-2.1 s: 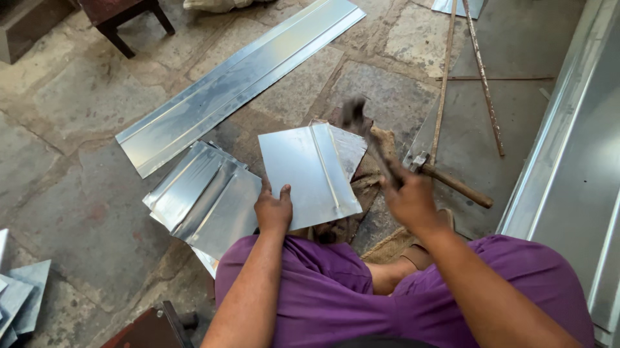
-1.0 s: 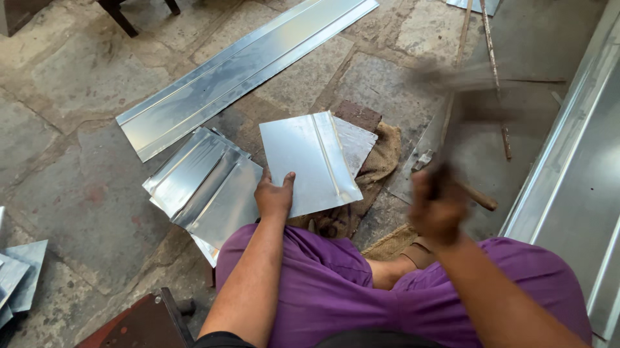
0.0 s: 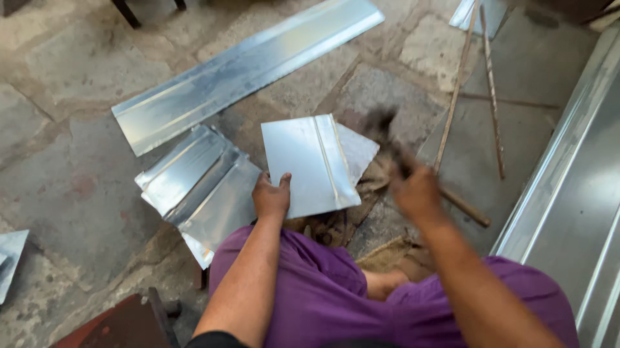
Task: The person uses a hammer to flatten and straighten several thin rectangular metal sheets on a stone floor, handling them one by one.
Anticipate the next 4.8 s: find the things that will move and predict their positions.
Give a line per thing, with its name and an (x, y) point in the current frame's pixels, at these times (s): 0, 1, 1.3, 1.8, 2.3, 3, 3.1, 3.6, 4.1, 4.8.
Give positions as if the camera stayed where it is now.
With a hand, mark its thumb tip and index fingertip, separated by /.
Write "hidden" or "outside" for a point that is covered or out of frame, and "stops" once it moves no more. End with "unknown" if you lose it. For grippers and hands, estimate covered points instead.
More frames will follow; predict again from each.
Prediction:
small rectangular ribbed metal sheet: (309, 165) (307, 163) (306, 162) (307, 162) (304, 162) (302, 167) (301, 167) (323, 163) (319, 164) (309, 162)
ball-peen hammer with metal handle: (395, 150) (564, 163) (384, 170) (419, 179) (466, 184) (412, 233) (413, 233) (418, 225) (414, 226) (418, 223)
left hand: (288, 174)/(275, 174) (286, 171)/(272, 174) (285, 171)/(270, 175) (284, 170)/(270, 175) (281, 170)/(267, 175) (278, 169)/(272, 171) (275, 164)/(266, 163) (289, 162)/(295, 156) (290, 170)/(293, 166) (282, 129)/(270, 138)
right hand: (389, 163)/(396, 144) (481, 166)/(507, 138) (388, 184)/(392, 168) (405, 193)/(408, 176) (429, 199)/(435, 180) (405, 224)/(408, 234) (406, 222)/(409, 234) (411, 215)/(413, 224) stops

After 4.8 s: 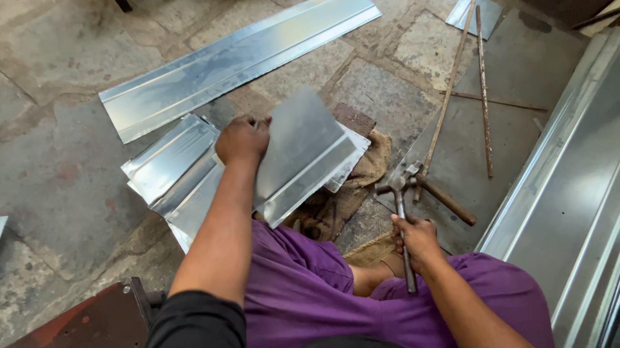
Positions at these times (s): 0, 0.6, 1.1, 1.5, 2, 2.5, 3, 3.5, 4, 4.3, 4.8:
small rectangular ribbed metal sheet: (295, 157) (296, 175) stops
ball-peen hammer with metal handle: (402, 220) (538, 176) (439, 87) (372, 146) (364, 161) (409, 149) (475, 108) (435, 93) (389, 129) (382, 156) (367, 165)
left hand: (268, 121)/(256, 130) (277, 141)/(264, 151) (277, 139)/(264, 149) (277, 139)/(262, 149) (276, 138)/(261, 149) (276, 138)/(262, 150) (277, 138)/(263, 149) (276, 138)/(264, 150) (276, 138)/(261, 150) (276, 137)/(263, 150) (272, 141)/(259, 151)
right hand: (394, 217)/(394, 223) (556, 176)/(526, 171) (418, 131)/(422, 123) (374, 163)/(381, 147) (368, 167)/(374, 150) (387, 161)/(391, 151) (426, 144)/(429, 140) (413, 137)/(423, 122) (388, 158)/(395, 140) (377, 164)/(381, 151) (373, 185)/(381, 169)

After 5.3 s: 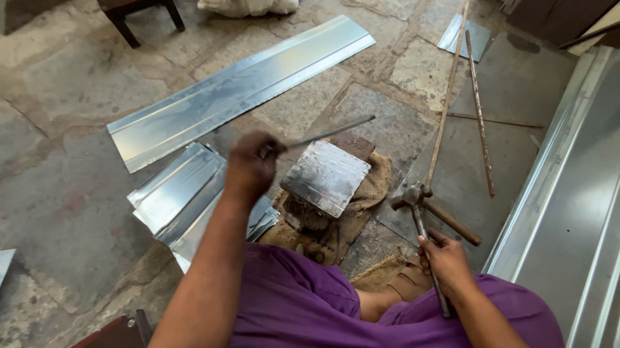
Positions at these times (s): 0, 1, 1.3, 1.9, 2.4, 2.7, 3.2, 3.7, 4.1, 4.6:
small rectangular ribbed metal sheet: (316, 136) (308, 174) (304, 166) (300, 193) (309, 195) stops
ball-peen hammer with metal handle: (422, 235) (423, 238) (418, 235) (419, 234) (525, 159) (382, 149) (368, 169) (440, 156) (425, 105) (378, 156)
left hand: (278, 150)/(278, 151) (303, 197)/(272, 194) (290, 192)/(270, 183) (276, 186)/(259, 179) (288, 182)/(271, 171) stops
right hand: (420, 239)/(421, 232) (416, 236)/(416, 236) (412, 235)/(412, 234) (413, 237)/(419, 227) (471, 163)/(474, 155) (385, 169)/(392, 153) (374, 178)/(379, 168) (402, 172)/(405, 164) (412, 151)/(423, 138) (379, 177)/(387, 164)

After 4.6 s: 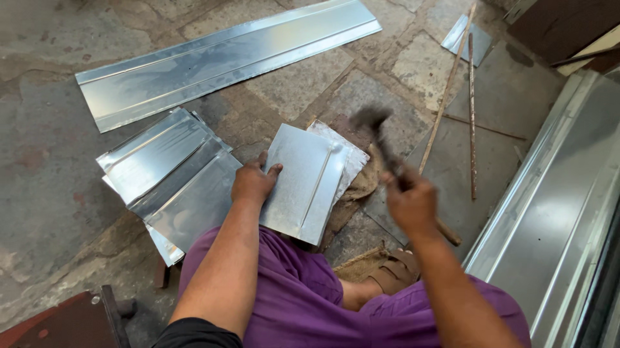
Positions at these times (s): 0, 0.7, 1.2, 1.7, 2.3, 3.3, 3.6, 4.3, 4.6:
ball-peen hammer with metal handle: (386, 153) (418, 127) (376, 176) (426, 182) (472, 182) (421, 137) (410, 177) (368, 187) (452, 131)
right hand: (384, 175)/(393, 162) (418, 163)/(420, 159) (382, 190)/(385, 185) (406, 197)/(408, 188) (433, 190)/(434, 185) (415, 178)/(419, 164) (396, 197)/(400, 186) (381, 198)/(387, 185) (440, 174)/(444, 162)

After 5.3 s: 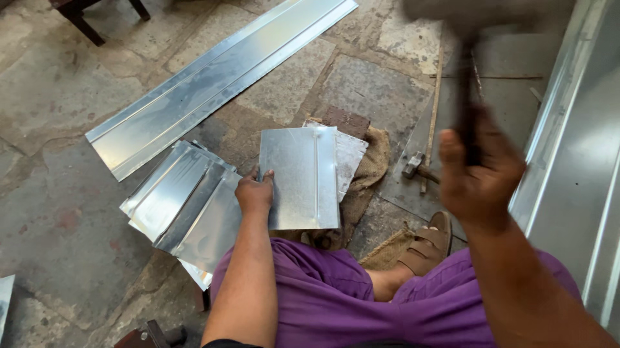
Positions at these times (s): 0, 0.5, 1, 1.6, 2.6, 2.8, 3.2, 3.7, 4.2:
small rectangular ribbed metal sheet: (299, 178) (297, 177) (297, 175) (298, 177) (297, 172) (297, 172) (297, 173) (294, 171) (292, 167)
ball-peen hammer with metal handle: (467, 82) (374, 139) (362, 171) (360, 182) (524, 93) (368, 178) (489, 93) (383, 136) (357, 175)
right hand: (440, 142)/(445, 126) (383, 168)/(392, 145) (371, 191)/(375, 171) (371, 196)/(375, 182) (445, 164)/(456, 143) (377, 198)/(379, 182) (434, 165)/(440, 150) (395, 175)/(406, 150) (373, 198)/(374, 177)

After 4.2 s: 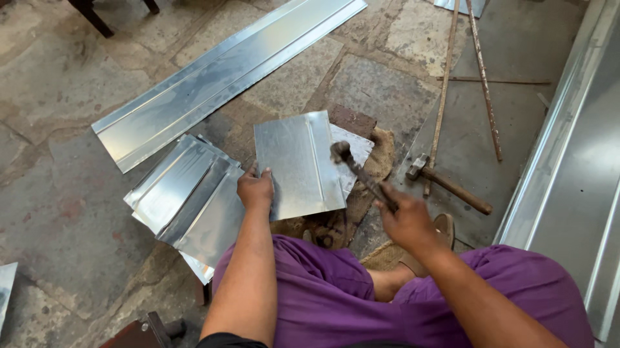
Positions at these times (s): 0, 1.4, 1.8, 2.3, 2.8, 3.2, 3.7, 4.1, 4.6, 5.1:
small rectangular ribbed metal sheet: (298, 165) (297, 161) (295, 162) (296, 163) (295, 161) (293, 160) (294, 159) (292, 157) stops
ball-peen hammer with metal handle: (363, 176) (410, 132) (368, 187) (563, 154) (453, 107) (362, 186) (507, 172) (452, 98) (369, 170) (372, 182)
right hand: (377, 199)/(380, 178) (412, 177)/(420, 157) (385, 203)/(386, 187) (504, 175)/(520, 150) (431, 161)/(436, 139) (369, 197)/(374, 185) (437, 192)/(433, 174) (452, 159)/(443, 156) (379, 191)/(382, 183) (393, 196)/(391, 183)

